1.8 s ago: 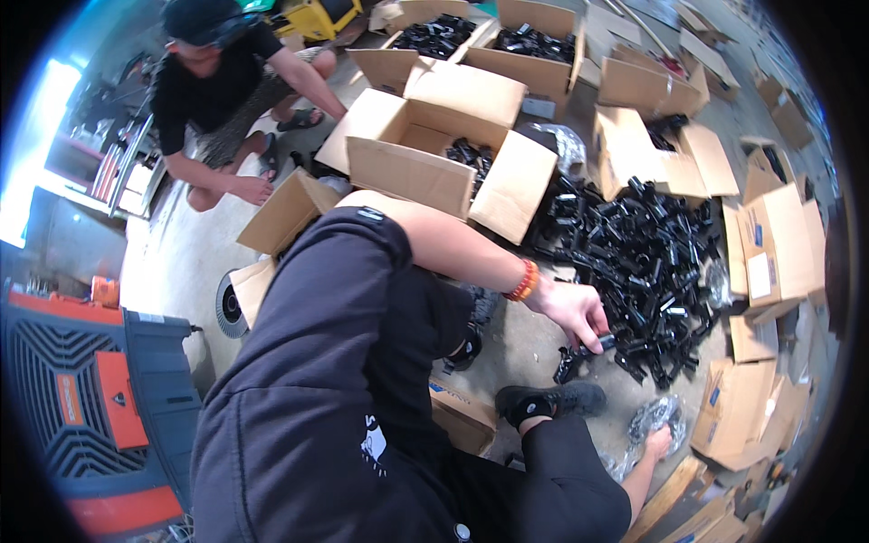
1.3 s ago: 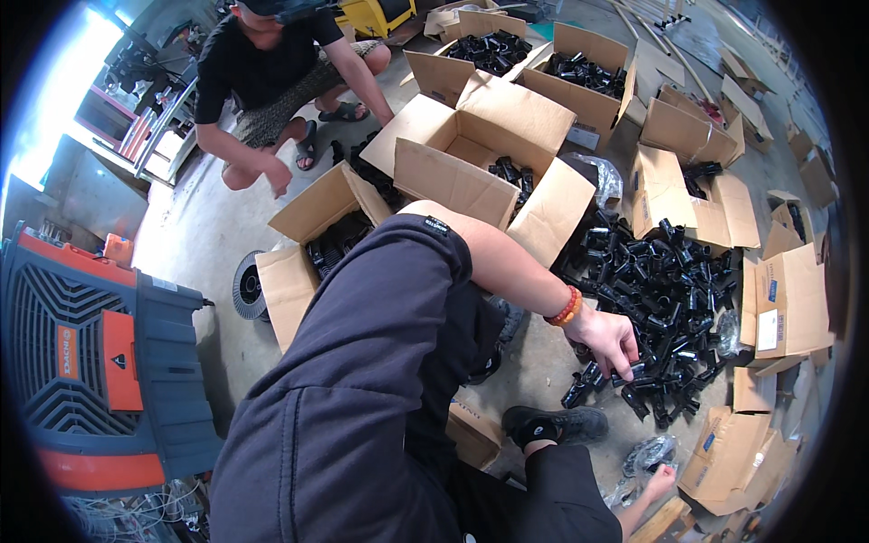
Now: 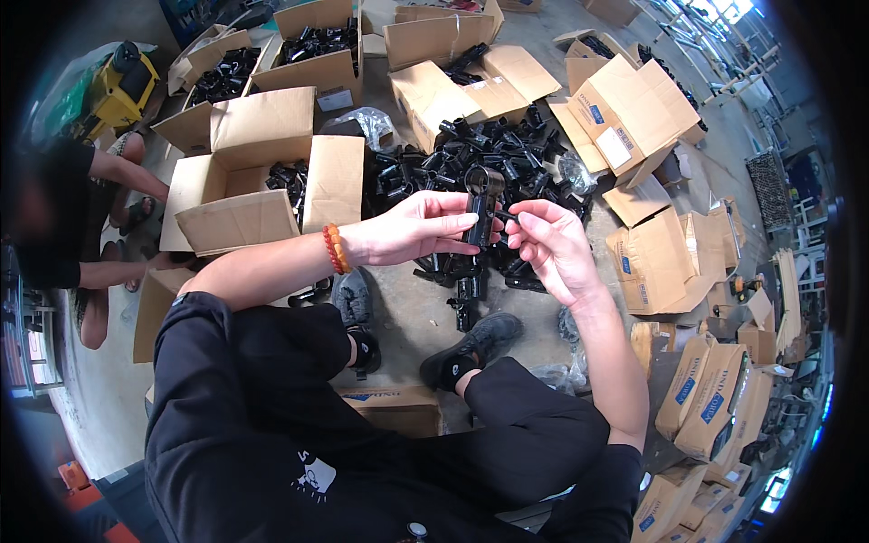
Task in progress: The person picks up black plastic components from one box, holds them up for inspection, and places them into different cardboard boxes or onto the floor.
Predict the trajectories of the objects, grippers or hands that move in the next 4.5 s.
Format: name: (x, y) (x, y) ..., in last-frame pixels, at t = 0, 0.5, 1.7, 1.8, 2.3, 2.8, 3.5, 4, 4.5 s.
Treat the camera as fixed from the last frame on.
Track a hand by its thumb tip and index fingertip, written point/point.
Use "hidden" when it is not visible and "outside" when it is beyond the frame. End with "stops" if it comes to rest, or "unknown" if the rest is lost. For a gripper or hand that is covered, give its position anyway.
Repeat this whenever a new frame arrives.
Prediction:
black plastic hinged clamp: (479, 206) (483, 215) (494, 218) (490, 211) (502, 219) (504, 234) (506, 215) (506, 235) (506, 241)
small black pin: (504, 216) (498, 218) hidden hidden (513, 232) (517, 238) (517, 237) (513, 257) (518, 259)
left hand: (472, 219)/(496, 213) (472, 236)/(485, 234) (479, 231)/(506, 226) (481, 223)/(505, 217) (488, 236)/(510, 230) (490, 233)/(518, 243) (486, 227)/(516, 225) (486, 248)/(513, 236) (481, 262)/(515, 233)
right hand: (526, 216)/(510, 206) (506, 220)/(507, 201) (519, 224)/(505, 203) (521, 226)/(522, 205) (515, 237)/(526, 225) (518, 246)/(532, 229) (519, 247)/(529, 234) (518, 262)/(530, 245) (522, 262)/(536, 249)

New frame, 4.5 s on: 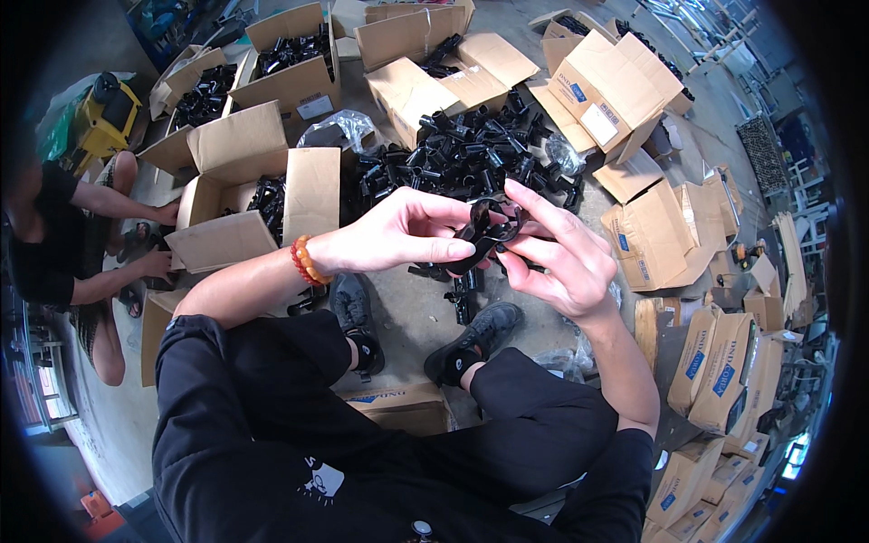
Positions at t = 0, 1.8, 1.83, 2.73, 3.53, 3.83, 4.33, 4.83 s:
black plastic hinged clamp: (486, 231) (484, 223) (483, 223) (490, 240) (479, 222) (487, 212) (479, 209) (481, 215)
left hand: (463, 255)/(496, 222) (465, 256)/(494, 222) (466, 255)/(494, 222) (472, 274)/(495, 237) (471, 248)/(470, 207) (461, 201)/(480, 221) (475, 228)/(496, 206) (474, 243)/(486, 229)
right hand: (505, 251)/(517, 236) (503, 251)/(516, 238) (502, 251)/(516, 236) (488, 259)/(501, 222) (495, 250)/(491, 202) (509, 217)/(500, 191) (482, 262)/(520, 175) (482, 262)/(502, 185)

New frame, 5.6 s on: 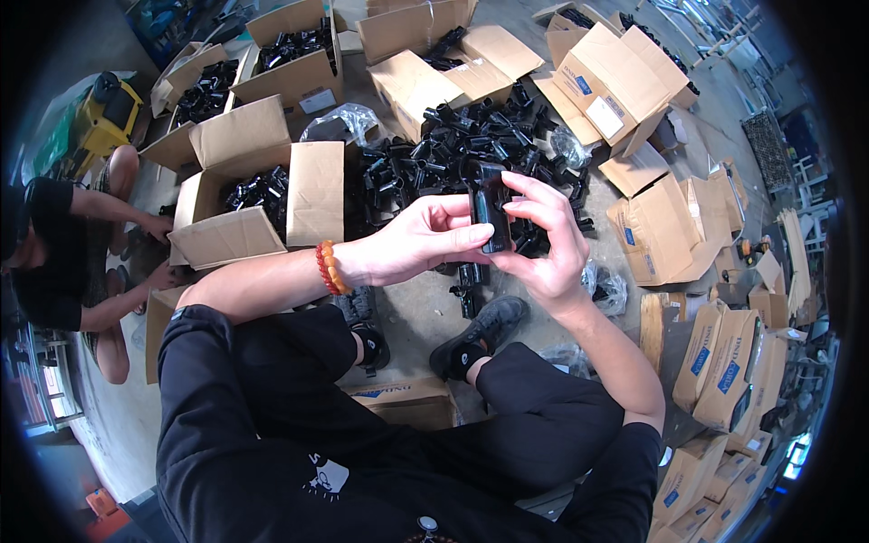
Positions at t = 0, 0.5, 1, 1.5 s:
black plastic hinged clamp: (490, 208) (474, 175) (486, 189) (498, 196)
left hand: (483, 229)/(506, 216) (476, 218)/(479, 176) (464, 201)/(468, 166) (470, 230)/(476, 192)
right hand: (485, 250)/(514, 198) (503, 214)/(496, 176) (530, 194)/(496, 178) (546, 185)/(512, 169)

